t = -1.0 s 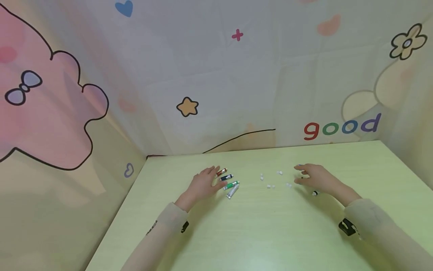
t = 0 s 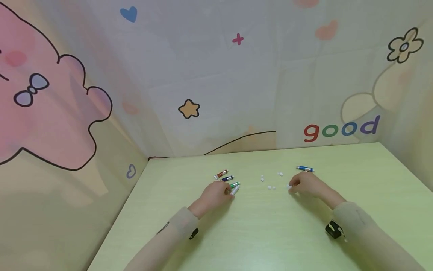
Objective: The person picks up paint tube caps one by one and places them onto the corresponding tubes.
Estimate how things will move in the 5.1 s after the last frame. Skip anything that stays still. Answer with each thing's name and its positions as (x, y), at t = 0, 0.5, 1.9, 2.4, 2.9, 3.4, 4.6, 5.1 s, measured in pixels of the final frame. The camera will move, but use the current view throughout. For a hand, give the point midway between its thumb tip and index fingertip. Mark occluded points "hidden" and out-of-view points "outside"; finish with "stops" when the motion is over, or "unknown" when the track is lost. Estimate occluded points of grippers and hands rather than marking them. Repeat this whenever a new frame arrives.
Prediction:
white paint tube: (235, 190) (235, 192) (233, 166) (244, 162) (251, 163) (252, 162) (256, 167) (254, 167)
small white tube cap: (290, 187) (290, 187) (293, 157) (282, 156) (266, 159) (263, 159) (265, 164) (265, 164)
left hand: (234, 191) (235, 191) (231, 165) (241, 161) (246, 161) (247, 161) (252, 165) (250, 165)
right hand: (287, 186) (286, 186) (291, 154) (281, 153) (266, 156) (263, 157) (265, 162) (265, 162)

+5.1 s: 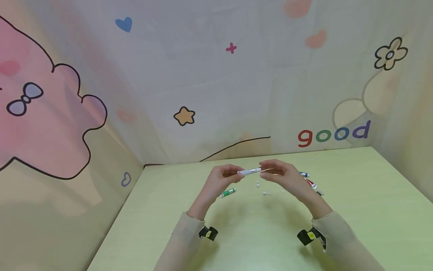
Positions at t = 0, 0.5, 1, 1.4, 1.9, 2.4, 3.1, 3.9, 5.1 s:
white paint tube: (249, 172) (250, 175) (252, 177) (251, 179) (253, 179) (254, 180) (253, 181) (229, 176) (188, 186)
small white tube cap: (260, 169) (261, 173) (263, 175) (262, 176) (264, 178) (263, 180) (264, 179) (237, 168) (191, 179)
left hand: (245, 170) (246, 173) (248, 174) (247, 176) (248, 177) (251, 178) (248, 179) (228, 175) (190, 187)
right hand: (259, 167) (259, 173) (259, 173) (260, 175) (263, 177) (262, 177) (260, 177) (239, 165) (198, 177)

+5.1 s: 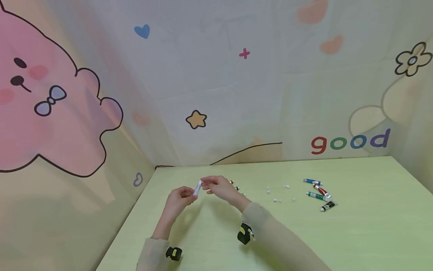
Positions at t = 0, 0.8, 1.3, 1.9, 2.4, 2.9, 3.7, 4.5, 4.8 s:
white paint tube: (198, 189) (198, 208) (197, 213) stops
small white tube cap: (201, 181) (200, 202) (200, 207) stops
left hand: (200, 190) (199, 211) (198, 215) (198, 215) (198, 215) (193, 209) (208, 195) (243, 189) (243, 190)
right hand: (207, 180) (204, 199) (204, 204) (204, 204) (205, 202) (213, 187) (255, 176) (284, 173) (288, 176)

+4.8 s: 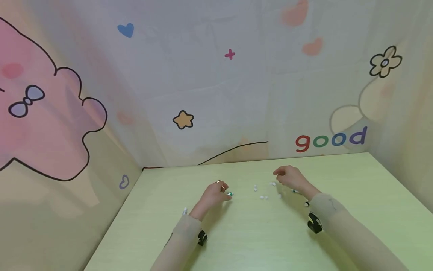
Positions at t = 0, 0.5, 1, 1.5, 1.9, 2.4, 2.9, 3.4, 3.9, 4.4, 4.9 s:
light green paint tube: (230, 194) (228, 195) (228, 196) (231, 198) (233, 190) (231, 175) (233, 178) (239, 183) (245, 186) stops
small white tube cap: (273, 184) (273, 184) (273, 186) (274, 184) (276, 175) (279, 161) (272, 173) (267, 182) (263, 188) stops
left hand: (231, 189) (229, 194) (229, 195) (232, 196) (233, 188) (233, 174) (237, 178) (245, 184) (249, 188) stops
right hand: (274, 174) (274, 181) (273, 183) (273, 181) (275, 172) (276, 160) (271, 173) (267, 182) (263, 189) stops

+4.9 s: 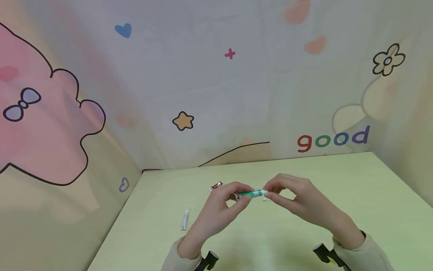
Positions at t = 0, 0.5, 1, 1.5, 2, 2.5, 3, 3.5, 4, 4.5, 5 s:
light green paint tube: (250, 194) (252, 196) (256, 199) (257, 198) (255, 201) (250, 204) (251, 206) (252, 205) (252, 208) stops
small white tube cap: (265, 193) (264, 192) (269, 195) (270, 194) (263, 201) (263, 204) stops
left hand: (254, 191) (254, 194) (260, 196) (259, 195) (253, 196) (253, 200) (255, 203) (253, 201) (253, 203) stops
right hand: (265, 193) (263, 190) (266, 190) (267, 187) (262, 200) (261, 202) (264, 199) (263, 204) (264, 205) (263, 203) (262, 201)

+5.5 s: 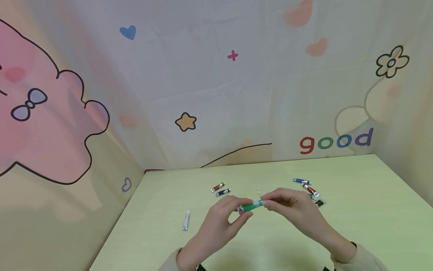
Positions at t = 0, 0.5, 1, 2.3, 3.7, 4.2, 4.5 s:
light green paint tube: (251, 206) (250, 206) (244, 209) (206, 217) (199, 224) stops
small white tube cap: (264, 202) (262, 201) (252, 200) (207, 207) (201, 214) stops
left hand: (252, 204) (243, 206) (237, 210) (206, 221) (200, 226) stops
right hand: (263, 197) (260, 196) (251, 195) (208, 200) (203, 207) stops

